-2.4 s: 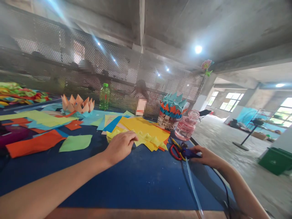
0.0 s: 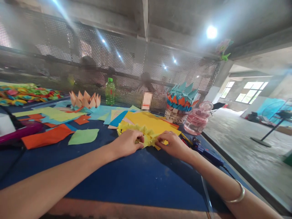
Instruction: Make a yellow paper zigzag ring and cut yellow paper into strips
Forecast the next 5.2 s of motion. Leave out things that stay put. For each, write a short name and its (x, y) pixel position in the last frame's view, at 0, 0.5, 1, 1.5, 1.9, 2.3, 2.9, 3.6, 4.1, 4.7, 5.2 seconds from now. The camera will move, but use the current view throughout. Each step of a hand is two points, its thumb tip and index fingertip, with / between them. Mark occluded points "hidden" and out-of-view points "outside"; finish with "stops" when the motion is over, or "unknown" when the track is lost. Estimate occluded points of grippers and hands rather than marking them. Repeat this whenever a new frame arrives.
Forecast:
left hand: (143, 145)/(143, 144) (143, 144)/(143, 145) (144, 142)/(143, 144) (143, 141)/(143, 144) (143, 141)/(145, 141) (147, 142)/(149, 139) (148, 147)/(148, 146) (145, 149)/(145, 152) (147, 150)/(146, 151) (146, 151)/(142, 152) (147, 160)/(140, 153)
right hand: (156, 143)/(157, 145) (155, 143)/(156, 145) (155, 144)/(156, 145) (155, 144)/(155, 145) (155, 144)/(155, 145) (152, 147)/(153, 144) (152, 148)/(153, 148) (150, 152)/(152, 153) (150, 156)/(152, 152) (154, 151)/(154, 152) (160, 135)/(156, 132)

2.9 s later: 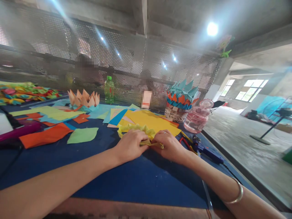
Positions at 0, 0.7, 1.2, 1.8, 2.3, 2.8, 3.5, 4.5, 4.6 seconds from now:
yellow paper zigzag ring: (145, 134) (145, 134) (145, 134) (145, 134) (146, 136) (148, 142) (141, 141) (143, 146) (143, 146)
left hand: (147, 146)/(148, 145) (145, 147)/(145, 150) (146, 148)/(146, 149) (146, 149)/(142, 150) (147, 158)/(139, 151) (143, 132)/(143, 135) (127, 127)/(118, 129) (133, 127)/(124, 135) (133, 127)/(124, 135)
right hand: (152, 147)/(153, 147) (150, 151)/(152, 151) (150, 154)/(152, 151) (154, 149)/(154, 151) (159, 133)/(156, 131) (160, 129)/(157, 130) (157, 132)/(163, 143) (162, 133)/(161, 144) (163, 133)/(160, 139)

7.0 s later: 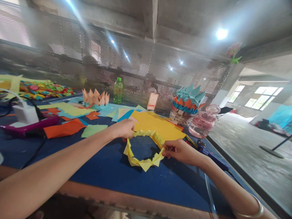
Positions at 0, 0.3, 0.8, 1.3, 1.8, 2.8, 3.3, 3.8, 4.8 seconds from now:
yellow paper zigzag ring: (145, 150) (145, 148) (146, 142) (156, 129) (155, 122) (161, 123) (157, 121) stops
large yellow paper sheet: (157, 124) (157, 124) (157, 124) (157, 124) (157, 124) (157, 124) (157, 124) (157, 124) (159, 133)
left hand: (128, 137)/(129, 137) (133, 135)/(131, 136) (132, 131)/(131, 134) (140, 124)/(143, 122) (143, 118)/(143, 116) (159, 130)/(159, 130) (156, 133)/(159, 132) (157, 124)/(158, 124) (156, 132)/(157, 134)
right hand: (163, 154)/(164, 156) (164, 151)/(162, 150) (167, 144)/(164, 143) (175, 131)/(172, 126) (183, 129)/(177, 126) (176, 136)/(170, 136) (172, 140)/(168, 140) (173, 139)/(169, 138) (166, 137)/(163, 132)

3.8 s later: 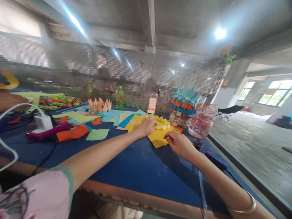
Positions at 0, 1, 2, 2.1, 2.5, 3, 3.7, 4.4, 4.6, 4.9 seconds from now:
yellow paper zigzag ring: (160, 123) (160, 123) (160, 123) (160, 123) (160, 123) (160, 123) (160, 123) (132, 138) (125, 136) (133, 132)
large yellow paper sheet: (158, 136) (155, 134) (145, 127) (145, 127) (141, 121) (134, 111) (125, 102) (60, 125) (50, 114) (70, 100)
large yellow paper sheet: (136, 131) (136, 131) (136, 131) (136, 131) (136, 131) (136, 130) (128, 127) (107, 151) (124, 163) (124, 163)
left hand: (154, 126)/(156, 126) (152, 134)/(153, 136) (133, 120)/(138, 113) (131, 117)/(135, 119) (124, 112)/(129, 113) (118, 104)/(122, 105) (112, 95)/(118, 91) (91, 105)/(96, 99) (84, 95)/(89, 91) (92, 83)/(101, 83)
right hand: (169, 139)/(165, 139) (161, 137)/(159, 134) (160, 127)/(157, 126) (158, 130)/(158, 126) (156, 142)/(160, 132) (163, 138)/(163, 140) (161, 134)/(156, 133) (146, 147)/(139, 137) (138, 148)/(133, 140) (154, 122)/(154, 122)

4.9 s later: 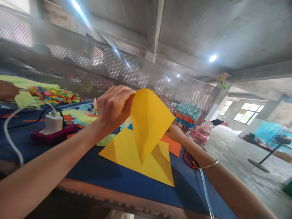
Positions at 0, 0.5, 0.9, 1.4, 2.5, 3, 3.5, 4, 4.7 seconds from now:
yellow paper zigzag ring: (143, 139) (155, 134) (164, 130) stops
large yellow paper sheet: (149, 122) (161, 129) (148, 148) (146, 152) (150, 153) stops
light green paper square: (105, 141) (105, 141) (105, 141) (105, 141) (106, 132) (106, 127) stops
orange paper piece: (71, 136) (71, 136) (71, 136) (71, 136) (71, 136) (71, 136) (71, 136) (109, 125) (164, 153)
left hand: (134, 96)/(137, 96) (145, 114)/(150, 113) (142, 160)/(140, 160) (139, 137)/(138, 136) unknown

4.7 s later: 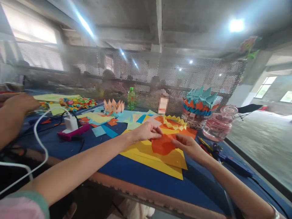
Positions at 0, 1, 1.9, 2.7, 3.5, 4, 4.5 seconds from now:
large yellow paper sheet: (153, 149) (153, 149) (153, 149) (158, 144) (158, 146) (158, 145) hidden
orange paper piece: (163, 144) (173, 144) (150, 134) (151, 135) (152, 137) (151, 137) hidden
right hand: (172, 140)/(171, 143) (177, 137)/(183, 142) (178, 160)/(177, 158) (178, 159)/(178, 159) (179, 162)/(179, 162) (181, 160)/(179, 161) (184, 158)/(181, 159)

